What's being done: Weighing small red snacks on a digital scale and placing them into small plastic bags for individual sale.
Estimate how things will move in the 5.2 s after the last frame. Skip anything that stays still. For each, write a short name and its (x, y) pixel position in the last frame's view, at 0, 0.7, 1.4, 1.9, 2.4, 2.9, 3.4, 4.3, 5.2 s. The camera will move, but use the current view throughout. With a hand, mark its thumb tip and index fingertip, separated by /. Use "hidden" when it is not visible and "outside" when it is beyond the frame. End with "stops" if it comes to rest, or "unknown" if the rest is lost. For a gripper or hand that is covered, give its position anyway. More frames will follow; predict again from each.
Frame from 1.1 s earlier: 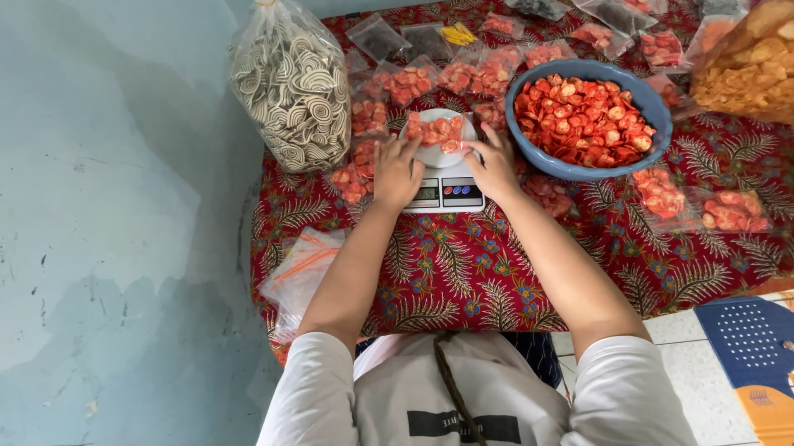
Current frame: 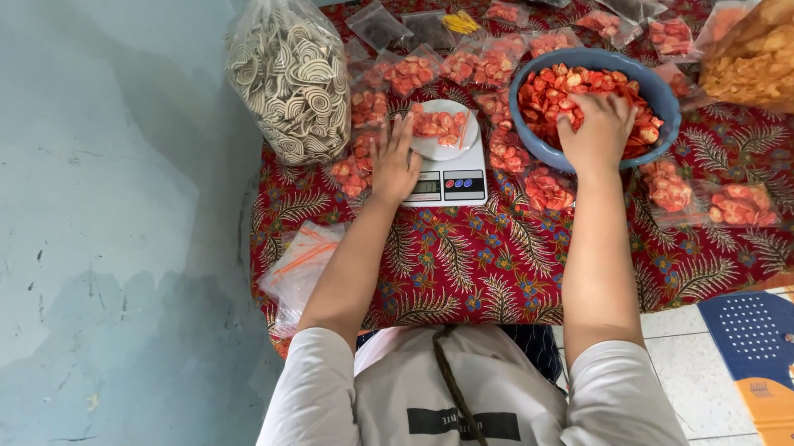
small red snack piece: hidden hidden hidden (485, 128) (481, 128) (472, 130) (465, 132) hidden hidden
left hand: (415, 155)/(410, 116) (417, 148)/(414, 116) (418, 150)/(413, 117) (419, 150)/(414, 116) (411, 139)/(408, 114) (411, 141)/(409, 119) (414, 144)/(411, 120) (414, 145)/(409, 119) (426, 150)/(420, 124)
right hand: (561, 119)/(570, 98) (548, 140)/(558, 129) (556, 129)/(558, 123) (483, 128)/(487, 119) (482, 128)/(480, 123) (476, 132)/(474, 124) (468, 137)/(467, 127) (477, 138)/(474, 127) (480, 133)/(482, 114)

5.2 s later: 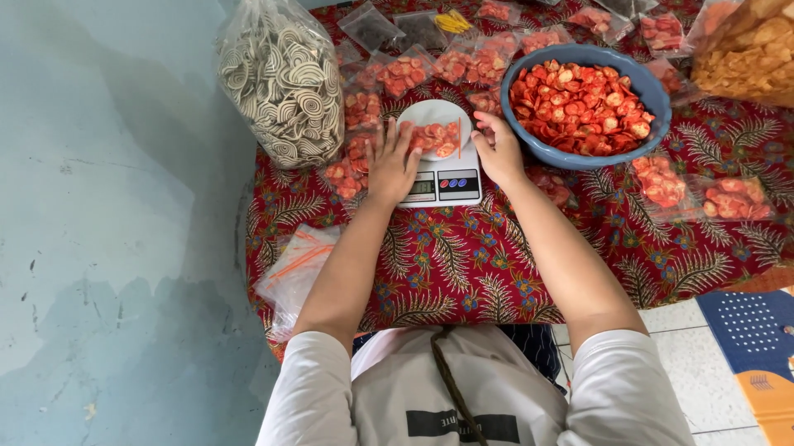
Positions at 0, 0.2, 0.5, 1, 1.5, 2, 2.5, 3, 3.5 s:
left hand: (420, 151)/(413, 126) (416, 147)/(408, 119) (427, 162)/(426, 132) (431, 162)/(420, 128) (432, 167)/(430, 133) (433, 167)/(425, 126) (409, 145)/(398, 115) (416, 149)/(410, 121) (414, 146)/(400, 113)
right hand: (474, 133)/(476, 115) (475, 130)/(473, 123) (456, 144)/(465, 140) (454, 157)/(459, 147) (455, 155)/(456, 143) (453, 159)/(458, 138) (464, 139)/(468, 119) (571, 107)/(554, 94) (542, 138)/(556, 118)

